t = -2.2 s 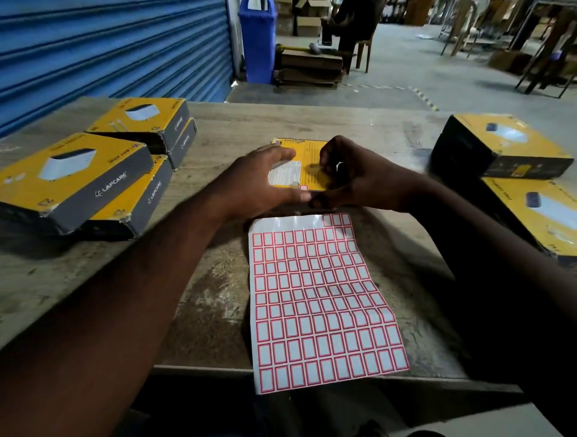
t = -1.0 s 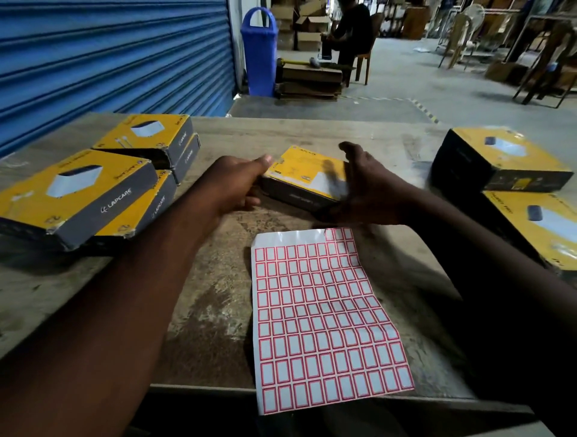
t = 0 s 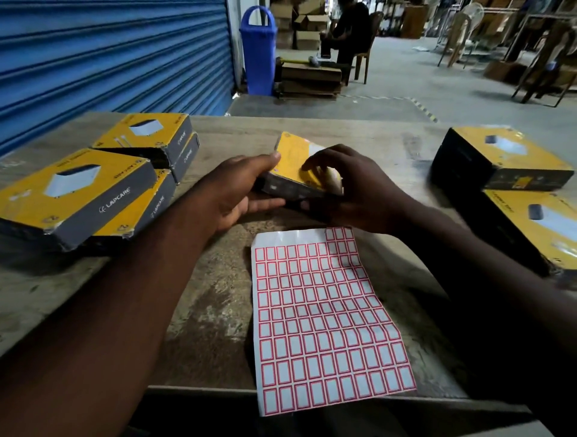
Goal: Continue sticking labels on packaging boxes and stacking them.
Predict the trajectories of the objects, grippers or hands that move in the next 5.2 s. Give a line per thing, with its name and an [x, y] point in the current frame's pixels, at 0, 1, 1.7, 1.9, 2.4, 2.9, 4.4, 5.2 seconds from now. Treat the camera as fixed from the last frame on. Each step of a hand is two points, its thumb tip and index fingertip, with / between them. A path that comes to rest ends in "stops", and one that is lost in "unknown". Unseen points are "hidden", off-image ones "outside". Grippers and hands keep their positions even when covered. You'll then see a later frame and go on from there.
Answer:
yellow and grey packaging box: [302, 168] [291, 179] [291, 179] [291, 179] [291, 179] [291, 179] [285, 185] [285, 185]
small red-bordered label: [331, 233] [331, 233] [331, 233] [322, 234] [321, 232] [312, 213] [294, 201] [296, 205]
left hand: [279, 156]/[281, 164] [313, 213]/[312, 216] [308, 227]/[308, 234] [309, 227]/[311, 234] [308, 228]/[313, 232] [307, 225]/[311, 232] [257, 174]/[285, 169] [265, 183]/[286, 171]
right hand: [302, 204]/[304, 166] [320, 189]/[323, 196] [326, 237]/[315, 228] [324, 233]/[312, 225] [322, 231]/[314, 231] [319, 210]/[315, 207] [302, 202]/[291, 199] [308, 207]/[296, 201]

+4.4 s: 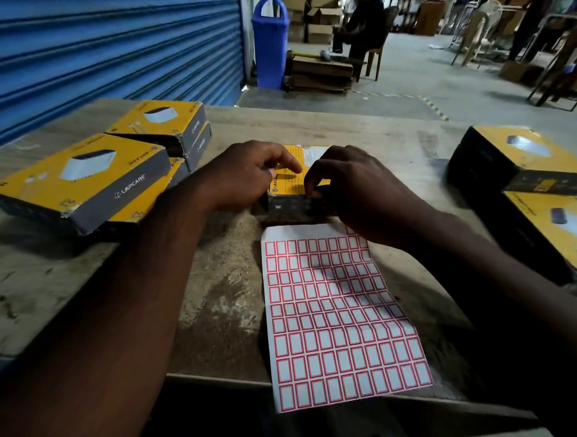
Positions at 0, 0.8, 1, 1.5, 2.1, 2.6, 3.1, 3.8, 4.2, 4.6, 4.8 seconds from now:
left hand: [273, 166]/[301, 162] [281, 175]/[302, 164] [286, 177]/[301, 163] [285, 177]/[303, 165] [287, 181]/[304, 169] [287, 181]/[304, 169] [287, 180]/[303, 167] [299, 197]/[305, 168] [296, 204]/[307, 172] [298, 206]/[306, 169] [314, 198]/[308, 167]
right hand: [317, 196]/[306, 193] [323, 201]/[312, 195] [318, 194]/[307, 191] [315, 199]/[305, 191] [307, 203]/[305, 177] [307, 202]/[316, 195] [310, 187]/[314, 193] [305, 186]/[324, 193] [303, 177]/[330, 181] [304, 182]/[338, 177] [318, 174]/[337, 178]

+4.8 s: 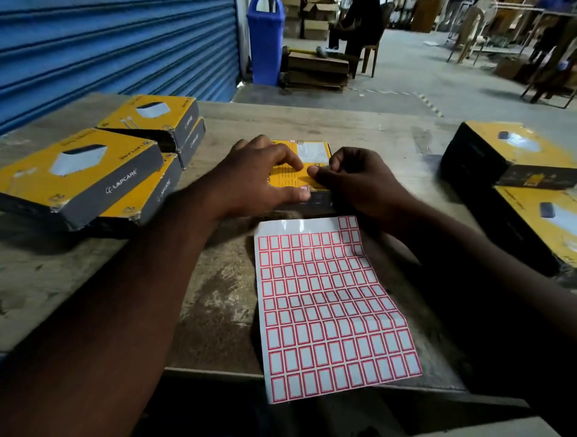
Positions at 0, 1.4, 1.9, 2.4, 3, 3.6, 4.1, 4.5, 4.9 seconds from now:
yellow and grey packaging box: [299, 174] [294, 174] [296, 174] [298, 173] [301, 171] [305, 137] [332, 145] [382, 165] [474, 188]
small red-bordered label: [306, 188] [306, 188] [306, 188] [306, 188] [306, 188] [313, 91] hidden hidden hidden
left hand: [307, 192]/[301, 161] [277, 177]/[294, 150] [296, 179]/[302, 150] [311, 196]/[311, 158] [285, 209]/[280, 139] [276, 134]/[268, 113] [297, 122]/[309, 134] [386, 142]/[383, 163] [549, 183]/[540, 196]
right hand: [311, 168]/[330, 172] [296, 177]/[328, 171] [307, 186]/[332, 173] [317, 205]/[326, 176] [322, 203]/[325, 152] [331, 143]/[336, 128] [367, 114]/[361, 138] [454, 145]/[457, 173] outside

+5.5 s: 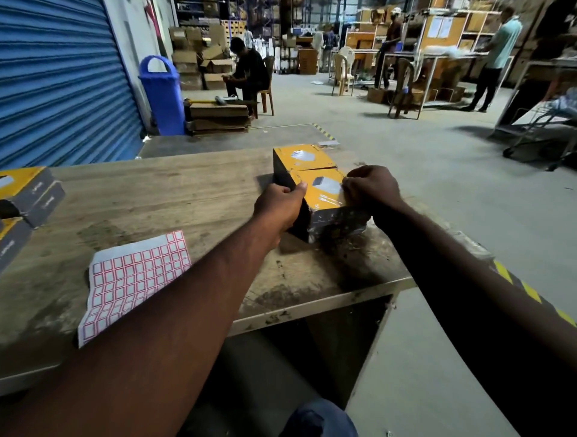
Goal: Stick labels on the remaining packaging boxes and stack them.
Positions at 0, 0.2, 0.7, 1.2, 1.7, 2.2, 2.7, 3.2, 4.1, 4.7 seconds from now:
yellow and grey packaging box: [327, 198] [327, 198] [341, 190] stops
yellow and grey packaging box: outside outside outside outside outside outside [55, 198] [122, 178] [127, 207] [81, 204]
sheet of red-bordered labels: [133, 279] [133, 279] [133, 279] [133, 279] [133, 279] [133, 279] [133, 279] [133, 279] [133, 279] [128, 297]
left hand: [306, 177]/[301, 201] [307, 177]/[300, 201] [231, 183]/[230, 184] outside outside outside [25, 201]/outside [108, 183]/[106, 173] [121, 209]/[114, 199] [154, 241]/[158, 235]
right hand: [347, 185]/[347, 190] [346, 181]/[344, 181] [265, 157]/[274, 152] [29, 250]/[44, 233] outside outside [65, 187]/[78, 160] [142, 168]/[156, 172] [153, 198]/[178, 192] [148, 203]/[169, 205]

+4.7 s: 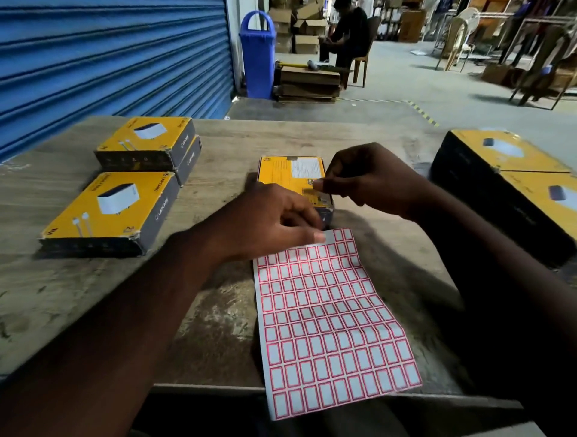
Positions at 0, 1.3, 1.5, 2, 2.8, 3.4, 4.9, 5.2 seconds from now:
yellow and grey packaging box: [293, 183] [293, 183] [293, 183] [293, 183] [293, 183] [293, 183] [279, 190] [278, 191]
sheet of red-bordered labels: [326, 320] [306, 286] [303, 283] [301, 278] [285, 313] [295, 319] [301, 331] [301, 331]
small red-bordered label: [338, 235] [293, 204] [293, 204] [292, 208] [295, 226] [291, 227] [291, 206] [294, 205]
left hand: [321, 235]/[322, 227] [280, 202]/[285, 212] [280, 202]/[283, 215] [277, 203]/[280, 217] [287, 225]/[291, 227] [287, 232]/[290, 235] [277, 201]/[282, 185] [275, 204]/[279, 187]
right hand: [314, 183]/[333, 189] [294, 214]/[289, 194] [291, 220]/[284, 197] [289, 222]/[292, 202] [297, 227]/[291, 219] [300, 224]/[292, 222] [295, 215]/[290, 208] [288, 213]/[287, 181]

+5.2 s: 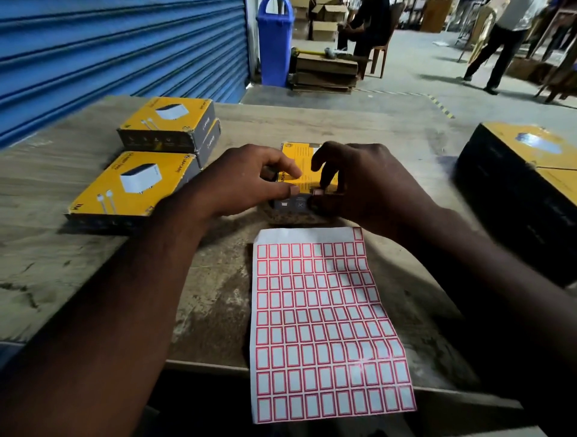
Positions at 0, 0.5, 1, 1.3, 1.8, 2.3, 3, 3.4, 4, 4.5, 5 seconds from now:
left hand: [299, 190]/[302, 173] [301, 190]/[303, 170] [312, 202]/[310, 169] [302, 205]/[308, 167] [299, 206]/[307, 165] [299, 207]/[306, 167] [318, 180]/[302, 158] [290, 174]/[300, 161] [320, 185]/[307, 159] [320, 191]/[306, 165] [308, 204]/[304, 159]
right hand: [311, 200]/[312, 167] [327, 207]/[327, 181] [315, 198]/[330, 180] [318, 199]/[329, 179] [312, 198]/[337, 178] [312, 185]/[340, 173] [323, 177]/[347, 174] [315, 184]/[344, 172] [321, 173]/[346, 172] [324, 171]/[345, 171] [308, 196]/[340, 175]

